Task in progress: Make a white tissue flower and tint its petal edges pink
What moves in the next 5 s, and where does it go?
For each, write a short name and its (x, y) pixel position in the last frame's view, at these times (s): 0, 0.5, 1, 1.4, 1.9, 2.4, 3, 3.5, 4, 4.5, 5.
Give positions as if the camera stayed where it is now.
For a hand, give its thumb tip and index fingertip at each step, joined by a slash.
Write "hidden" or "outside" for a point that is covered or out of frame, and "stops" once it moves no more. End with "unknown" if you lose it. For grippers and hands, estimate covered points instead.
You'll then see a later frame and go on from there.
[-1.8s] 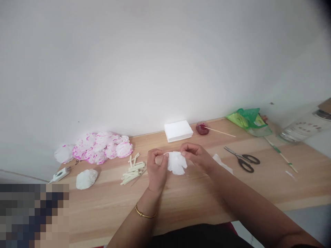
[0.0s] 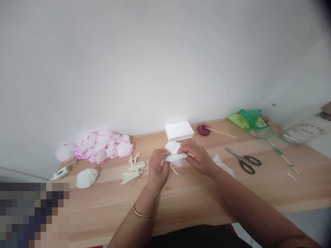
white tissue flower: (175, 154) (175, 153) (173, 154) (174, 151) (179, 149) (171, 162) (160, 160) (161, 159) (162, 160) (165, 163) (181, 172)
left hand: (167, 158)/(171, 156) (166, 158)/(171, 156) (167, 158)/(169, 152) (163, 153)/(164, 151) (177, 160)/(178, 152) (178, 166)/(176, 158) (167, 156)/(158, 149) (165, 152)/(159, 150) (167, 153)/(159, 152) (171, 158)/(164, 155) (199, 192)/(187, 156)
right hand: (184, 155)/(179, 154) (183, 154)/(183, 148) (178, 157)/(177, 156) (182, 154)/(182, 155) (179, 152)/(174, 148) (172, 164)/(165, 161) (169, 165)/(166, 165) (170, 168)/(168, 162) (172, 168)/(165, 166) (173, 168)/(172, 172) (182, 170)/(174, 166)

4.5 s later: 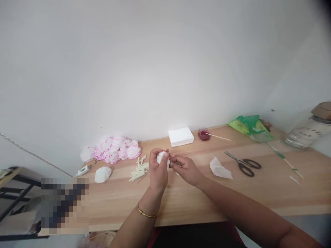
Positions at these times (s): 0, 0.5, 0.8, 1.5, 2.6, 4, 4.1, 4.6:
white tissue flower: (163, 158) (174, 163) (179, 158) (173, 158) (165, 155) (161, 149) stops
left hand: (168, 153)/(163, 152) (185, 175)/(178, 150) (178, 170)/(171, 149) (175, 160)/(176, 161) (168, 155)/(168, 155) stops
right hand: (170, 163)/(170, 167) (176, 163)/(171, 161) (178, 160)/(173, 155) (174, 161)/(170, 161) (174, 154)/(170, 146) (167, 155)/(165, 156) (167, 153)/(164, 154) (169, 155)/(168, 156)

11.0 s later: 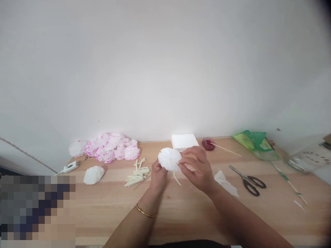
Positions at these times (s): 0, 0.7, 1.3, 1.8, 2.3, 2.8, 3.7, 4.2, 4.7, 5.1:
left hand: (173, 164)/(172, 156) (172, 164)/(173, 159) (174, 165)/(174, 162) (175, 165)/(175, 161) (173, 165)/(174, 165) (175, 164)/(174, 161) (172, 160)/(171, 155) (174, 161)/(174, 159) (176, 162)/(176, 161) (171, 160)/(171, 155)
right hand: (182, 163)/(180, 163) (184, 163)/(182, 163) (180, 166)/(178, 168) (188, 159)/(186, 158) (183, 167)/(182, 169) (188, 159)/(187, 159) (178, 166)/(176, 168) (185, 160)/(183, 159) (183, 160)/(181, 163) (178, 166)/(177, 168)

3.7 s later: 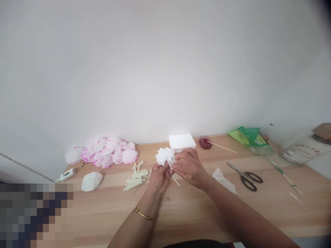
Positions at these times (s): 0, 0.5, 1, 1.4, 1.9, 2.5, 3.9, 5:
white tissue flower: (165, 156) (168, 158) (169, 159) (167, 158) (168, 158) (169, 157) (172, 160) (172, 159)
left hand: (170, 161)/(169, 156) (172, 163)/(171, 160) (174, 164)/(173, 162) (169, 161)/(168, 156) (171, 162)/(171, 159) (173, 164)/(173, 162) (175, 166)/(175, 165) (175, 165)/(175, 164)
right hand: (175, 167)/(174, 169) (182, 160)/(179, 160) (181, 161)/(179, 163) (176, 167)/(175, 169) (182, 162)/(179, 160) (177, 165)/(176, 165) (182, 162)/(180, 162) (183, 160)/(182, 160)

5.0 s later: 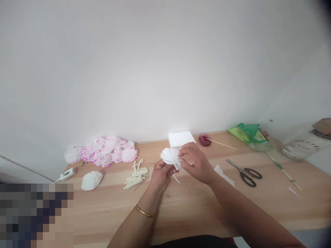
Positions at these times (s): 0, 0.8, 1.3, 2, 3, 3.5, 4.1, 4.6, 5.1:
white tissue flower: (171, 157) (170, 156) (168, 155) (167, 154) (171, 157) (168, 154) (166, 157) (172, 164) (178, 168)
left hand: (174, 163)/(174, 162) (173, 163)/(174, 161) (172, 161)/(172, 160) (171, 161)/(170, 158) (174, 162)/(174, 163) (173, 161)/(173, 162) (168, 162)/(168, 156) (175, 167)/(174, 165) (177, 169)/(178, 176)
right hand: (182, 157)/(180, 158) (180, 161)/(178, 160) (177, 163)/(177, 166) (175, 162)/(174, 164) (182, 156)/(180, 156) (177, 162)/(175, 162) (186, 152)/(185, 152) (182, 156)/(179, 154) (183, 155)/(180, 156)

